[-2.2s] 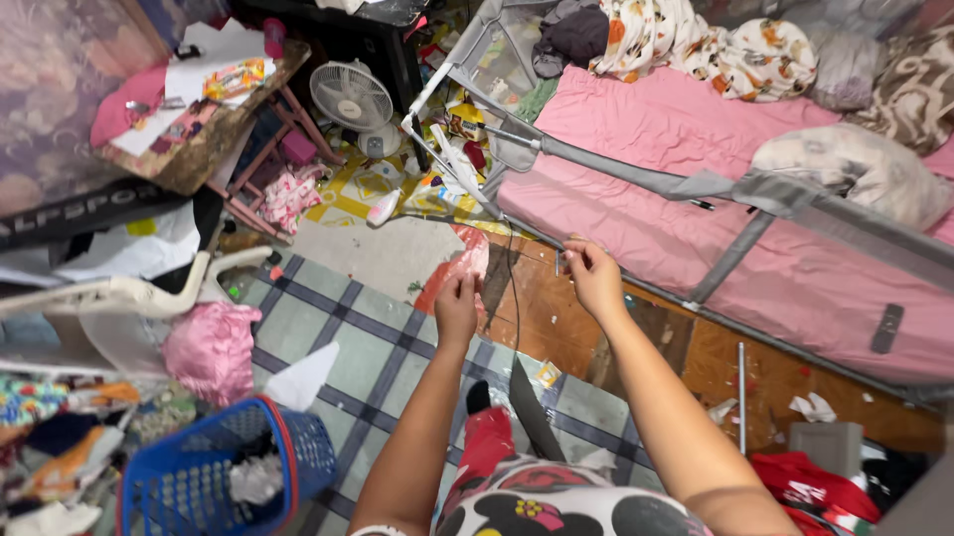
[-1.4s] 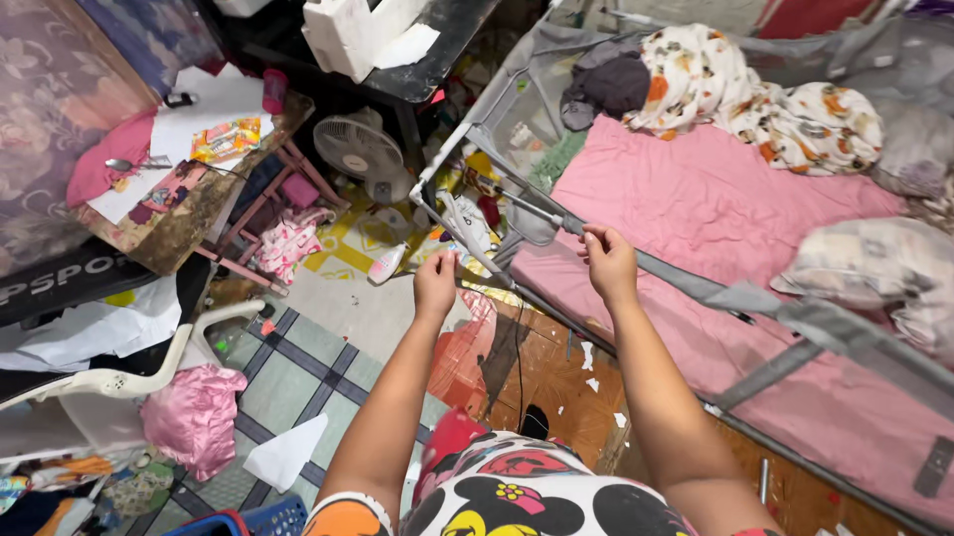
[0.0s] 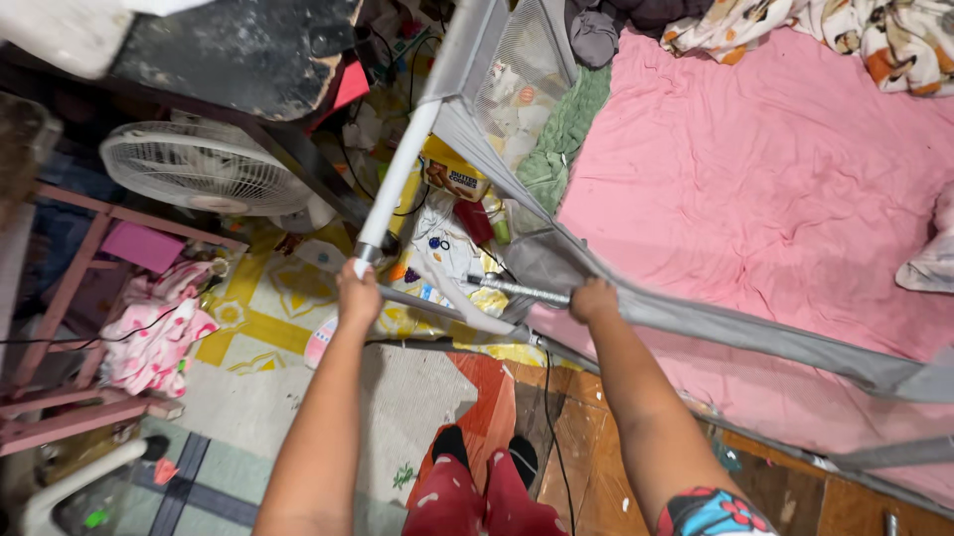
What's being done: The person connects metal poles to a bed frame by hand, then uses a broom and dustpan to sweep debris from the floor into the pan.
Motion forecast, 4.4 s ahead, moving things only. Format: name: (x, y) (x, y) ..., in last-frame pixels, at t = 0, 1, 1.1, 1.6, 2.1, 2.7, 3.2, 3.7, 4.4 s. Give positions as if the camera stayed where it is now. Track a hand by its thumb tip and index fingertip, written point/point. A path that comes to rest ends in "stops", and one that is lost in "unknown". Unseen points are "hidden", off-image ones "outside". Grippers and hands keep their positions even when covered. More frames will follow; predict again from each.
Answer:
metal rail pole in grey sleeve: (730, 331) (786, 441) (788, 440) (795, 438) (782, 437) (739, 384) (718, 382) (699, 393) (714, 383)
white rail with corner connector: (422, 127) (504, 116) (500, 116) (501, 122) (510, 122) (502, 100) (502, 100) hidden hidden
left hand: (370, 267)/(356, 259) (462, 290)/(465, 294) (461, 291)/(464, 294) (462, 288)/(463, 290) (463, 291)/(458, 287) (580, 282)/(560, 248) outside outside outside
right hand: (577, 302)/(578, 297) (600, 380)/(638, 376) (597, 382)/(635, 378) (601, 390)/(638, 384) (600, 394)/(635, 388) (853, 439)/(866, 417) outside outside outside

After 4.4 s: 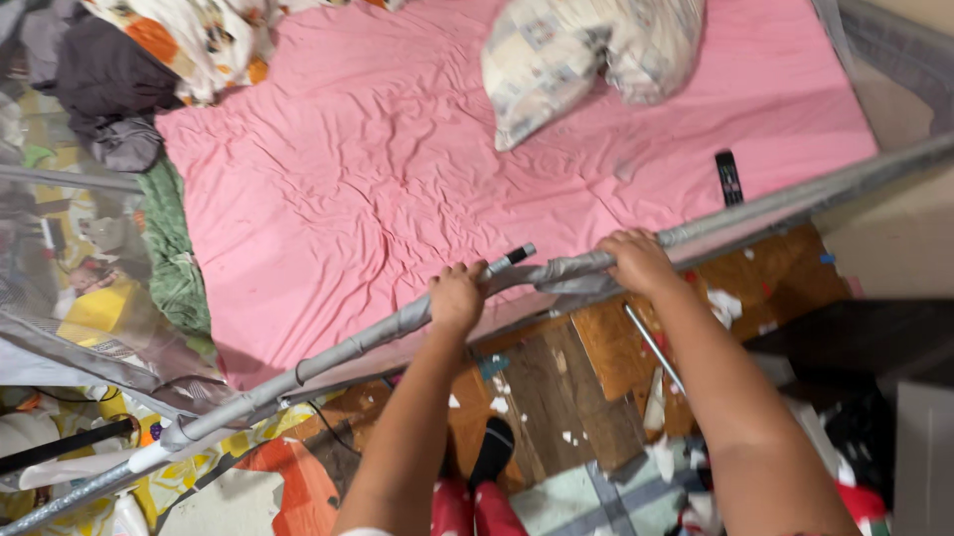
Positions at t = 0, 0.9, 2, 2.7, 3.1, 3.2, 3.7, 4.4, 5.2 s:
metal rail pole in grey sleeve: (306, 371) (341, 418) (347, 404) (334, 407) (330, 421) (325, 413) (347, 412) (378, 405) (367, 415)
grey fabric-covered playpen rail: (790, 201) (805, 258) (790, 271) (750, 274) (747, 273) (749, 275) (756, 279) (819, 252) (815, 254)
left hand: (486, 283)/(483, 265) (567, 348)/(549, 342) (539, 338)/(532, 342) (515, 356)/(517, 338) (521, 369)/(529, 344) (527, 369)/(532, 344) (553, 357)/(549, 336) (564, 350)/(545, 340) (551, 341)/(534, 348)
right hand: (610, 272)/(600, 252) (610, 343)/(595, 325) (581, 354)/(600, 336) (543, 361)/(546, 362) (547, 364)/(546, 366) (540, 366)/(535, 370) (532, 372)/(535, 376) (600, 344)/(609, 322) (603, 351)/(610, 330)

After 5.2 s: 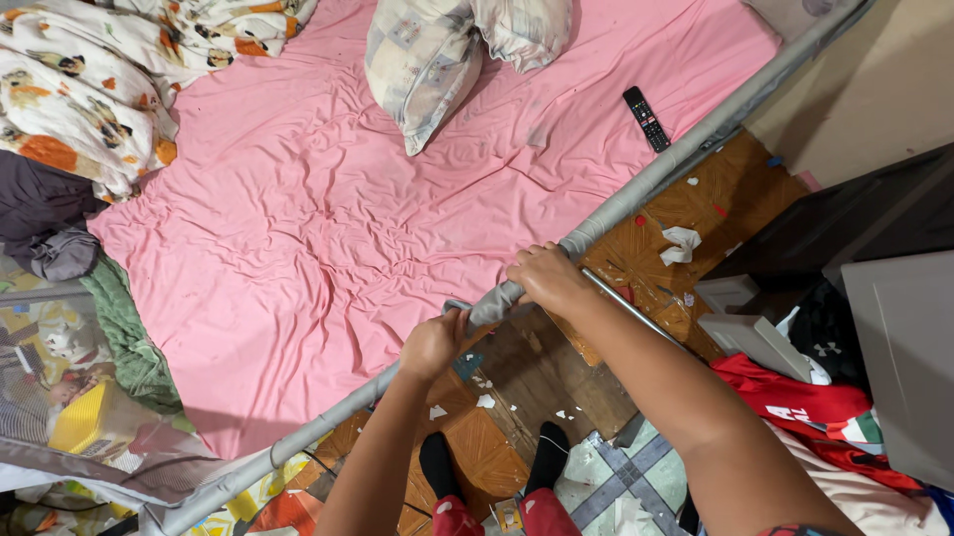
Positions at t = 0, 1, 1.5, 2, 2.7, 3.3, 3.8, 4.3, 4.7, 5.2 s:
metal rail pole in grey sleeve: (291, 444) (282, 446) (279, 442) (227, 469) (230, 504) (241, 497) (246, 484) (245, 487) (255, 493) (248, 473)
grey fabric-covered playpen rail: (698, 140) (694, 140) (693, 133) (725, 73) (785, 36) (770, 31) (758, 45) (750, 51) (741, 51) (755, 51)
left hand: (464, 312)/(454, 324) (473, 320)/(447, 328) (457, 333)/(454, 306) (461, 299)/(424, 301) (484, 304)/(460, 274) (466, 277)/(463, 278) (461, 280)/(453, 280) (462, 274)/(450, 280) (473, 267)/(460, 277) (461, 309)/(419, 299)
right hand: (521, 304)/(520, 281) (513, 300)/(510, 282) (508, 300)/(502, 279) (504, 266)/(501, 244) (533, 242)/(537, 218) (531, 226)/(535, 205) (519, 244)/(520, 209) (516, 255)/(523, 213) (512, 269)/(516, 233) (515, 263)/(514, 237)

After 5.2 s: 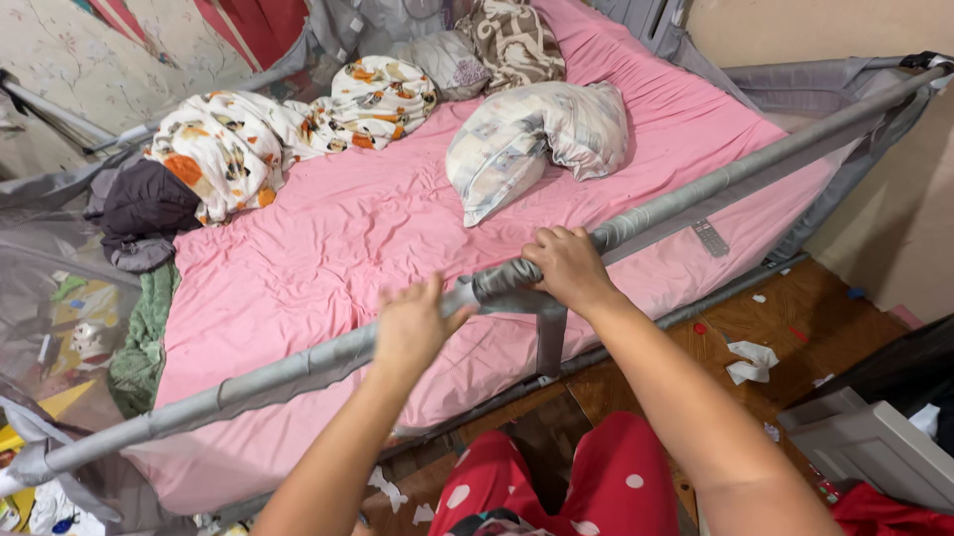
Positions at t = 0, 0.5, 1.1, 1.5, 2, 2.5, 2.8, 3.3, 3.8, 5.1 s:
metal rail pole in grey sleeve: (238, 392) (239, 395) (254, 393) (270, 389) (288, 359) (429, 294) stops
grey fabric-covered playpen rail: (745, 171) (764, 174) (767, 180) (765, 191) (742, 182) stops
bare silver metal pole: (655, 399) (655, 399) (655, 399) (655, 399) (655, 399) (655, 399) (655, 399) (776, 446) (757, 409) outside
small red wrapper: hidden hidden hidden hidden hidden hidden hidden (740, 439) (715, 427) (953, 438)
beige cardboard scrap: hidden hidden hidden hidden hidden (698, 529) (698, 529) (698, 529) (642, 458) (748, 465)
left hand: (470, 309)/(437, 291) (470, 316)/(432, 309) (485, 315)/(443, 305) (508, 309)/(466, 301) (526, 301)/(492, 259) (707, 364)/(711, 349) (710, 386)/(713, 381) (679, 395)/(690, 393) (660, 390)/(661, 378) (953, 410)/(944, 399)
right hand: (527, 288)/(528, 259) (565, 224)/(580, 244) (571, 224)/(577, 246) (594, 223)/(595, 241) (639, 269)/(634, 253) (784, 388)/(780, 382) (779, 436)/(775, 431) (759, 497)/(772, 485) (707, 460)/(715, 450) outside

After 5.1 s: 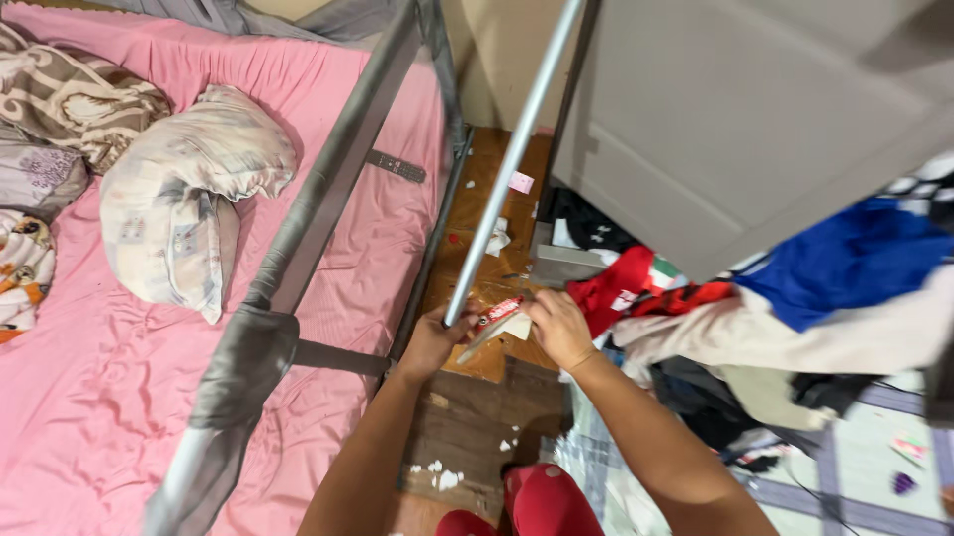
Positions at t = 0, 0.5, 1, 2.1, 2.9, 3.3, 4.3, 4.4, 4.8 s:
bare silver metal pole: (514, 156) (656, 148) outside hidden hidden hidden hidden hidden hidden
small red wrapper: (496, 314) (585, 453) outside outside outside outside hidden hidden hidden
beige cardboard scrap: (499, 333) (599, 362) outside outside hidden hidden hidden hidden hidden
left hand: (473, 320)/(475, 307) (581, 468)/(583, 441) outside outside outside outside unknown
right hand: (534, 317)/(524, 306) (833, 489)/(836, 469) outside outside unknown

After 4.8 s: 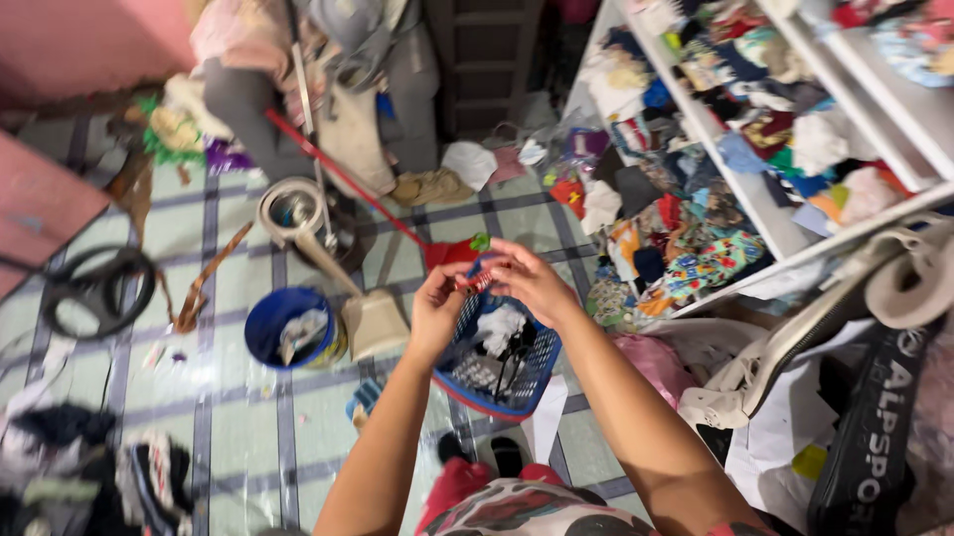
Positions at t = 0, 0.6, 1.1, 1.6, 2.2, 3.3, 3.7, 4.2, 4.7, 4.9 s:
small red wrapper: (480, 277) (625, 296) (830, 237) (939, 171) hidden hidden hidden hidden hidden hidden
left hand: (464, 293)/(469, 269) (582, 303)/(591, 290) (711, 301)/(721, 291) (743, 233)/(751, 222) (521, 157)/(520, 147) (336, 175)/(339, 173) (325, 119)/(328, 120) (267, 81)/(274, 89) (242, 90)/(228, 90) (238, 86)/(223, 89)
right hand: (497, 272)/(491, 249) (649, 309)/(644, 301) (843, 260)/(844, 248) (870, 207)/(888, 189) (576, 107)/(573, 93) (386, 121)/(380, 114) (377, 81)/(372, 77) (317, 54)/(313, 49) (279, 81)/(276, 76) (290, 102)/(290, 93)

